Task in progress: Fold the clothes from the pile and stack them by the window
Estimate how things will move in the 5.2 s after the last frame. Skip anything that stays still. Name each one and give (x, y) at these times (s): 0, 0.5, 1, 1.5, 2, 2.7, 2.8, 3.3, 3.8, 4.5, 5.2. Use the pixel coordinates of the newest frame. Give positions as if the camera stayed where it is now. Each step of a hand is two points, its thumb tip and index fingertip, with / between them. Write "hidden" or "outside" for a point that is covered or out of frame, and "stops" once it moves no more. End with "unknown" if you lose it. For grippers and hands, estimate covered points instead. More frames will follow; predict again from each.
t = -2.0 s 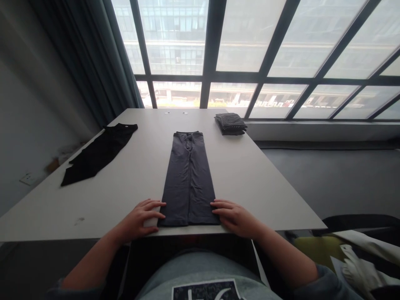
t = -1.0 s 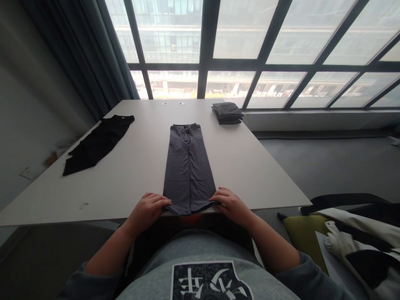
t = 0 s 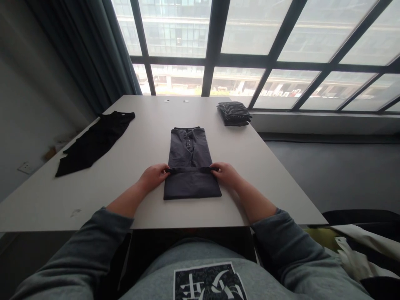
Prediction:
dark gray buttoned shirt: (191, 165) (191, 166) (191, 168) (191, 174) (192, 175) (191, 167) (191, 168) (191, 174) stops
left hand: (168, 173)/(169, 171) (168, 171)/(170, 166) (170, 144)/(168, 139) (175, 136)/(173, 133) unknown
right hand: (213, 172)/(209, 170) (213, 172)/(209, 171) (207, 142)/(206, 137) (202, 136)/(201, 129) (200, 130)/(202, 125) (202, 129)/(202, 124) (203, 132)/(203, 128) (212, 154)/(204, 152) (203, 144)/(198, 140) (194, 152)/(195, 142) (203, 147)/(204, 142)

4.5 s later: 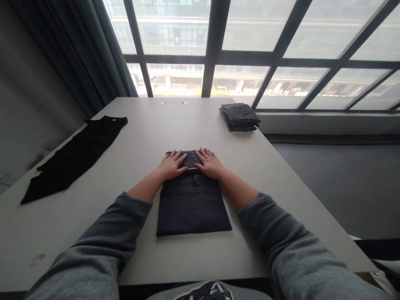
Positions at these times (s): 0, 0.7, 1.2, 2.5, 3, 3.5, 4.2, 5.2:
dark gray buttoned shirt: (192, 192) (192, 190) (192, 190) (193, 209) (195, 214) (191, 210) (196, 211) (191, 218)
left hand: (187, 167)/(186, 154) (174, 161)/(167, 146) (174, 157)/(171, 148) (156, 223)/(170, 229) (189, 219)/(190, 203) (174, 203)/(168, 186) (194, 209)/(193, 190) (166, 198)/(165, 183)
right hand: (194, 164)/(195, 152) (206, 158)/(206, 151) (207, 159)/(203, 149) (233, 218)/(214, 220) (216, 210)/(202, 196) (202, 207)/(207, 186) (203, 206)/(205, 187) (215, 202)/(213, 184)

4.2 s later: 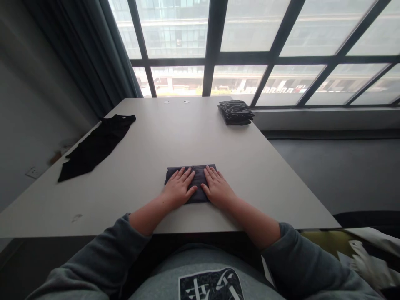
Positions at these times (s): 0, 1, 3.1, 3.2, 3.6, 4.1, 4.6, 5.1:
dark gray buttoned shirt: (195, 183) (192, 185) (236, 106) stops
black polo shirt: (97, 146) (97, 146) (97, 146) (97, 146) (97, 146) (98, 143) (103, 139) (131, 161)
left hand: (195, 186)/(194, 173) (171, 178)/(170, 167) (166, 180)/(169, 175) (166, 180)/(169, 175) (152, 174)/(151, 167) (94, 161)/(82, 154) (113, 158)/(111, 157) (178, 177)/(173, 179)
right hand: (202, 184)/(204, 170) (211, 180)/(210, 165) (236, 109)/(246, 106) unknown

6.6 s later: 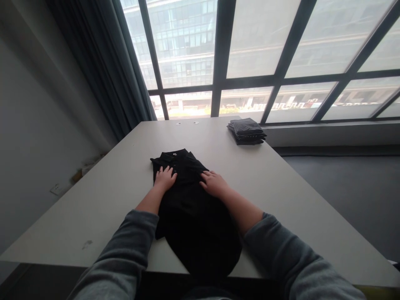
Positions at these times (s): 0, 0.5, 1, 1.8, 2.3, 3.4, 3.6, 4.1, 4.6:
black polo shirt: (193, 207) (197, 205) (198, 203) (200, 203) (209, 197) (203, 186) (204, 187) (198, 193) (195, 206)
left hand: (176, 174)/(174, 168) (169, 171)/(168, 167) (154, 170)/(150, 169) (154, 169)/(152, 166) (159, 160)/(160, 158) (171, 170)/(169, 171) (179, 205)/(178, 199) (144, 203)/(141, 201) (137, 236)/(131, 239)
right hand: (201, 182)/(200, 174) (222, 170)/(223, 167) (229, 168)/(229, 166) (224, 166)/(230, 162) (229, 165)/(233, 159) (218, 172)/(214, 169) (211, 225)/(207, 216) (249, 232)/(246, 232) (249, 243)/(245, 239)

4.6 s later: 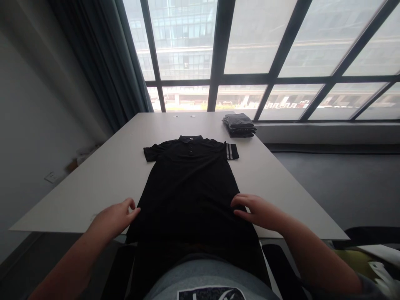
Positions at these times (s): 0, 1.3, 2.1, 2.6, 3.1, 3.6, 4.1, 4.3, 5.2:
left hand: (140, 209)/(134, 212) (169, 150)/(164, 146) (189, 157)/(188, 150) (193, 189)/(199, 178) (180, 208)/(187, 194) (187, 159)/(184, 152) (174, 146)/(170, 142) (174, 145)/(167, 142) (173, 137)/(166, 134)
right hand: (235, 212)/(231, 210) (217, 150)/(222, 144) (214, 145)/(220, 142) (206, 155)/(207, 148) (218, 200)/(217, 185) (201, 162)/(204, 153) (215, 144)/(218, 141) (219, 143)/(224, 141) (223, 143)/(230, 141)

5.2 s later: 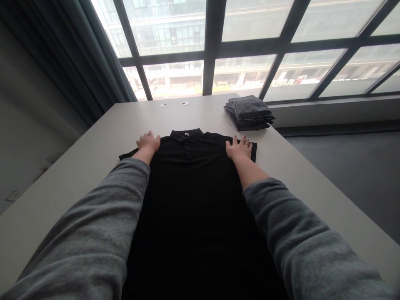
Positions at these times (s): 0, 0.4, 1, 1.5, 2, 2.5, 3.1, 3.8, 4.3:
right hand: (228, 141)/(236, 136) (228, 139)/(235, 135) (212, 149)/(203, 136) (209, 150)/(203, 144) (205, 129)/(206, 129) (201, 139)/(204, 132) (230, 146)/(233, 139) (214, 143)/(218, 136) (230, 141)/(240, 136)

